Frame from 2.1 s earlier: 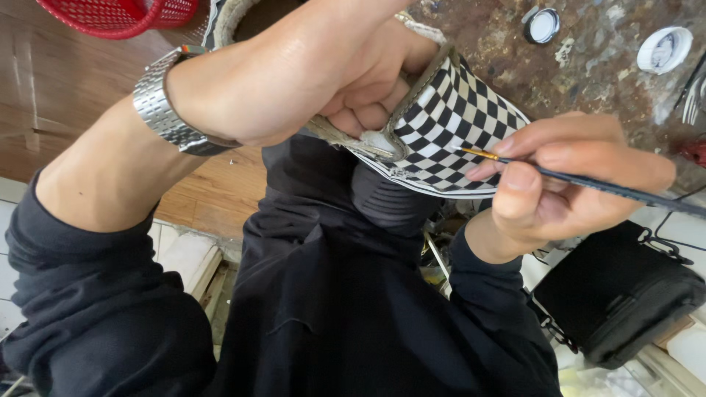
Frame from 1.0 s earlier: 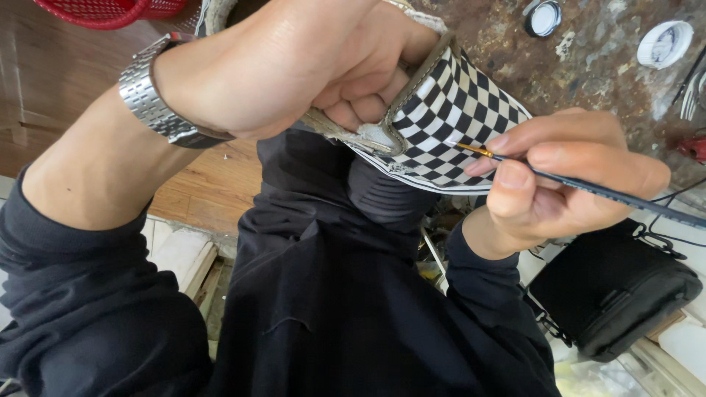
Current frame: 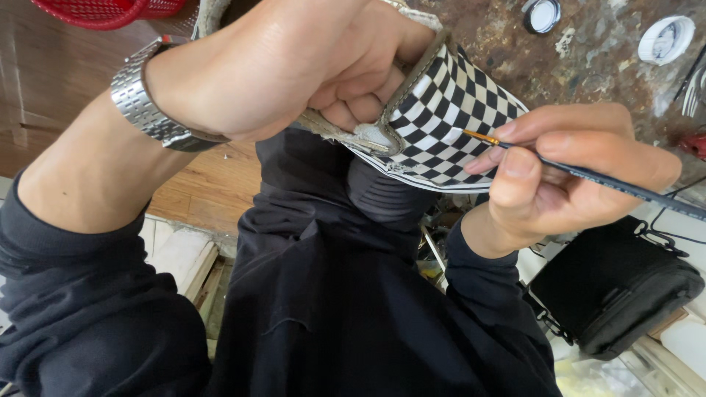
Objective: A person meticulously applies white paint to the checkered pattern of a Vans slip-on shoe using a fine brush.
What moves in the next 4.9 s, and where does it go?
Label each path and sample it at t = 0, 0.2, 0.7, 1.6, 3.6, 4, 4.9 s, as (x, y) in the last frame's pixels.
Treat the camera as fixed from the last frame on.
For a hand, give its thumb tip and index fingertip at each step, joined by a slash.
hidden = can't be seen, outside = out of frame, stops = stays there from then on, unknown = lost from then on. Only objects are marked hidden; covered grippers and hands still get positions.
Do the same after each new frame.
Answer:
fine dark-handled paintbrush: (591, 175) (591, 177) (587, 183) (584, 186) (595, 195) (600, 202) (594, 210)
left hand: (418, 62)/(440, 107) (410, 56)/(453, 109) (415, 70)/(434, 113) (396, 26)/(456, 112) (411, 59)/(441, 107) (411, 70)/(389, 104) (409, 73)/(422, 100)
right hand: (519, 148)/(564, 139) (517, 150)/(561, 141) (508, 153)/(552, 149) (505, 159)/(555, 147) (515, 170)/(563, 158) (517, 169)/(568, 159) (512, 184)/(528, 170)

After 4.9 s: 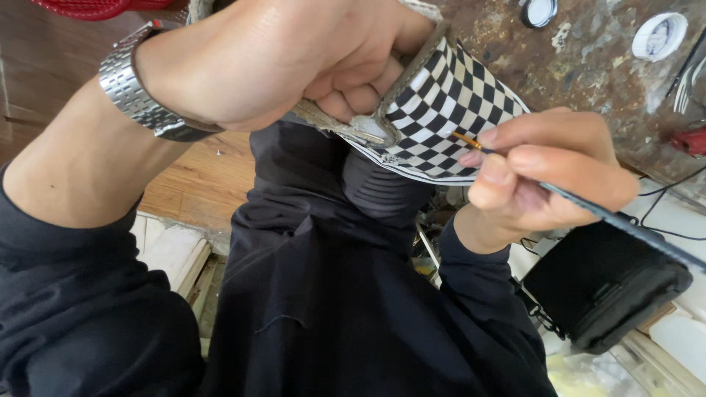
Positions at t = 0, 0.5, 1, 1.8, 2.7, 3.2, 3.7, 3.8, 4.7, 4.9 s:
checkered slip-on shoe: (425, 101) (419, 112) (430, 110) (425, 131) (427, 115) (426, 119) (424, 122) stops
fine dark-handled paintbrush: (571, 197) (700, 54) (663, 34) (601, 202) (576, 207) (580, 209) (579, 208) (577, 202) (571, 210) (572, 211)
left hand: (395, 63)/(409, 92) outside/(353, 122) outside/(406, 81) outside (406, 43)/(414, 105) (422, 51)/(404, 111) (452, 61)/(420, 128) (445, 66)/(410, 125) (440, 64)/(425, 125) (424, 71)/(444, 127)
right hand: (494, 172)/(510, 160) (633, 27)/(654, 16) (585, 15)/(596, 5) (531, 177)/(578, 162) (495, 180)/(535, 169) (497, 180)/(541, 166) (502, 177)/(541, 166) (498, 176)/(538, 165) (491, 180)/(531, 170) (489, 180)/(530, 170)

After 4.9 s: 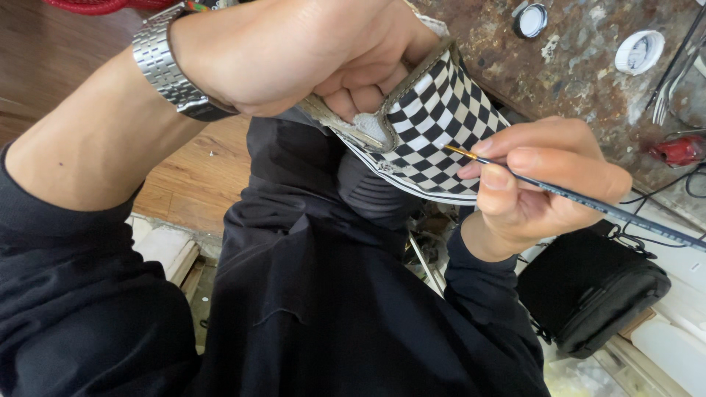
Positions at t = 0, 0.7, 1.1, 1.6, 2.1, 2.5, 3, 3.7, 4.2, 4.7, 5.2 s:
checkered slip-on shoe: (427, 116) (419, 98) outside outside outside outside outside outside outside outside outside
fine dark-handled paintbrush: (569, 194) outside (681, 64) (649, 75) (638, 58) (616, 70) (549, 137) (472, 107) (458, 107) stops
left hand: (433, 58)/(446, 119) outside/(383, 108) (156, 5)/outside (165, 10)/outside (202, 66)/outside (192, 101)/outside (229, 126)/outside (236, 137)/outside (232, 139)/(296, 1) (234, 141)/(299, 9) (235, 142)/(291, 3)
right hand: (492, 165)/(530, 156) outside (651, 43)/(647, 32) (608, 41)/(590, 36) (597, 31)/(579, 28) (609, 52)/(604, 44) (543, 95)/(556, 73) (456, 70)/(457, 60) (435, 68)/(441, 58) (429, 70)/(437, 58) (427, 67)/(439, 53)

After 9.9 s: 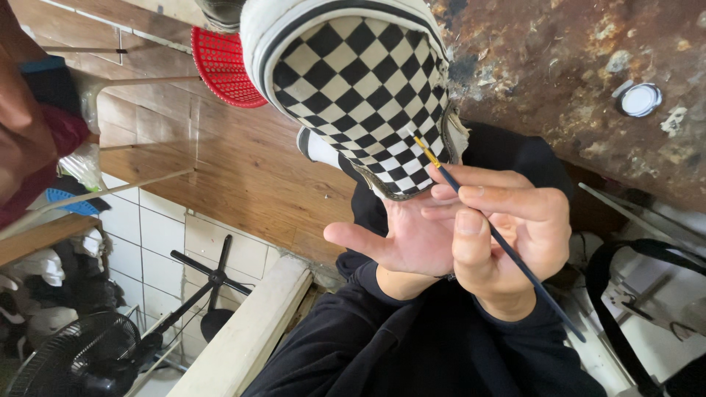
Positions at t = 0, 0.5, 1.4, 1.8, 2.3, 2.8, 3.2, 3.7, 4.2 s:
checkered slip-on shoe: (379, 124) (380, 121) (381, 122) (382, 122) (382, 123) (384, 121) (384, 121) (418, 85) (406, 160)
fine dark-handled paintbrush: (494, 233) (497, 230) (492, 236) (493, 235) (499, 236) (495, 235) (496, 236) (699, 196) outside
left hand: (331, 233)/(375, 149) (331, 233)/(374, 145) (332, 233)/(376, 149) (331, 233)/(372, 149) (332, 233)/(372, 147) (333, 232)/(375, 149) (334, 232)/(374, 150) (317, 192)/(364, 105) (298, 220)/(382, 130)
right hand: (465, 207)/(478, 184) (468, 205)/(482, 182) (462, 208)/(475, 190) (464, 207)/(477, 188) (469, 206)/(482, 187) (470, 209)/(480, 189) (469, 209)/(478, 191) (675, 180)/outside outside/(702, 109)

